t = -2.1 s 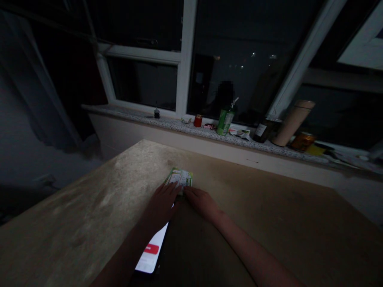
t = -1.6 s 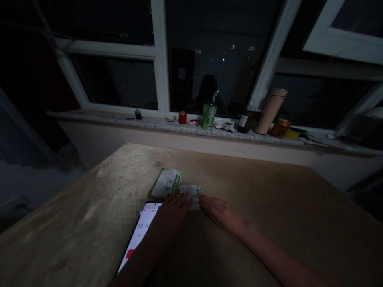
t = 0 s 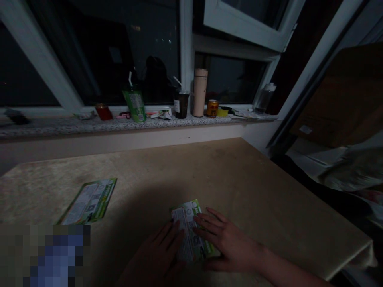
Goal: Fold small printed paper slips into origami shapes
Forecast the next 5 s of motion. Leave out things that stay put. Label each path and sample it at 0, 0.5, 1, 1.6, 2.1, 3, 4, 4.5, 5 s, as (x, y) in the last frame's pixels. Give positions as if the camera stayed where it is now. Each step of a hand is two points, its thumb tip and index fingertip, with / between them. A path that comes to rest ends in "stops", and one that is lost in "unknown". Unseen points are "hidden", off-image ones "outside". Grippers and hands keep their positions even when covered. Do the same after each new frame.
green and white printed paper slip: (193, 229) (191, 230) (190, 230) (188, 225) (185, 218) stops
left hand: (180, 259)/(185, 233) (184, 269)/(186, 233) (183, 271)/(185, 233) (178, 258)/(184, 231) (173, 255)/(182, 221) (181, 266)/(186, 228) (182, 266)/(186, 226) (180, 252)/(187, 222) (181, 254)/(188, 221)
right hand: (206, 273)/(193, 231) (204, 269)/(191, 235) (202, 254)/(191, 236) (197, 247)/(200, 239) (190, 217)/(191, 221) (189, 205)/(184, 206) stops

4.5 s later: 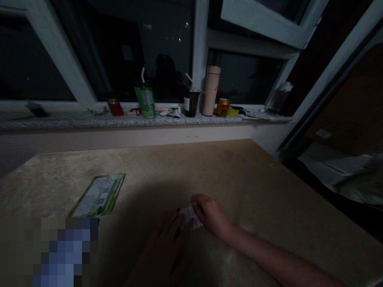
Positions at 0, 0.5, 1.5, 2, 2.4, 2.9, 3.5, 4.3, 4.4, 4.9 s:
green and white printed paper slip: (191, 218) (191, 218) (191, 219) (193, 215) (193, 215) (193, 214) (189, 211) stops
left hand: (185, 253)/(194, 223) (187, 254)/(195, 222) (188, 260)/(195, 223) (188, 260)/(195, 223) (185, 269)/(191, 227) (186, 265)/(195, 231) (189, 274)/(187, 228) (189, 275)/(188, 226) (190, 278)/(188, 226) (191, 279)/(189, 226)
right hand: (195, 205)/(192, 206) (195, 205)/(192, 207) (199, 227)/(191, 213) (202, 249)/(192, 232) (201, 249)/(192, 232) (202, 250)/(191, 232) (198, 247)/(186, 226) (198, 247)/(185, 228) (198, 247)/(186, 229) (202, 233)/(194, 229)

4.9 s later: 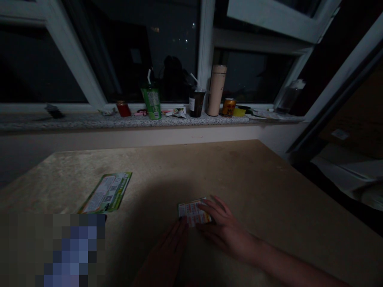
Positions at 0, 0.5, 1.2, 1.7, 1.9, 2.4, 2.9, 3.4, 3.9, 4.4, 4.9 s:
green and white printed paper slip: (194, 213) (194, 212) (193, 213) (192, 214) (193, 216) (191, 220) (193, 219) (191, 213) stops
left hand: (194, 281)/(193, 227) (194, 276)/(192, 229) (190, 277)/(192, 232) (182, 260)/(187, 223) (182, 249)/(184, 217) (186, 241)/(188, 218) (184, 237)/(194, 229) (183, 225)/(188, 218) (186, 247)/(197, 217) (191, 243)/(195, 216) (194, 248)/(196, 214)
right hand: (206, 235)/(197, 231) (211, 231)/(204, 229) (214, 229)/(206, 229) (212, 240)/(200, 236) (208, 259)/(193, 252) (204, 243)/(193, 227) (202, 237)/(195, 229) (195, 214)/(196, 219) (195, 206)/(194, 210) (194, 204)/(193, 207) (194, 204)/(192, 206)

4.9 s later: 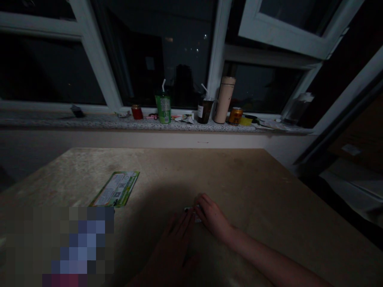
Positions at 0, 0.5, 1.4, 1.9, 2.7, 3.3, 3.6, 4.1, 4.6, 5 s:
left hand: (194, 252)/(198, 218) (196, 254)/(199, 216) (195, 257)/(199, 216) (195, 256)/(198, 217) (196, 258)/(198, 217) (196, 259)/(199, 217) (191, 260)/(198, 218) (188, 260)/(195, 222) (189, 254)/(194, 224) (185, 258)/(194, 225)
right hand: (196, 208)/(194, 209) (196, 205)/(194, 209) (197, 206)/(195, 206) (197, 204)/(196, 205) (202, 235)/(192, 221) (202, 237)/(193, 223) stops

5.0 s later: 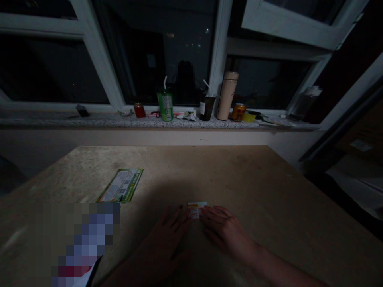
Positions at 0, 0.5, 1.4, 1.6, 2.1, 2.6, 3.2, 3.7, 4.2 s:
left hand: (189, 251)/(197, 220) (188, 253)/(196, 218) (190, 261)/(196, 216) (189, 262)/(198, 218) (192, 261)/(198, 219) (190, 260)/(198, 218) (192, 256)/(199, 219) (191, 212)/(191, 199) (191, 213)/(199, 206)
right hand: (206, 230)/(197, 220) (206, 229)/(197, 220) (205, 233)/(195, 217) (205, 233)/(196, 219) (208, 223)/(201, 217) (211, 218)/(204, 215) (204, 227)/(198, 215) (208, 225)/(198, 211) (206, 226)/(198, 217)

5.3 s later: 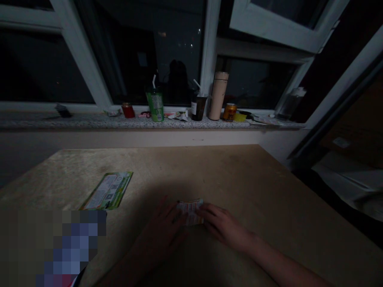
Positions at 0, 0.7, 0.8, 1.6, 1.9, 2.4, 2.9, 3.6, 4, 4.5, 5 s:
left hand: (184, 232)/(190, 219) (186, 265)/(195, 224) (186, 267)/(193, 223) (188, 264)/(194, 221) (188, 266)/(194, 223) (186, 260)/(193, 222) (187, 263)/(194, 222) (190, 268)/(195, 222) (190, 271)/(194, 222) (190, 268)/(194, 223) (186, 261)/(192, 224)
right hand: (206, 223)/(195, 217) (203, 226)/(198, 222) (201, 222)/(198, 221) (192, 209)/(196, 207) (192, 208)/(195, 206) (192, 207)/(195, 206) (193, 206)/(194, 205) (200, 227)/(190, 218) (201, 235)/(191, 218) (200, 237)/(190, 220) (203, 242)/(190, 220)

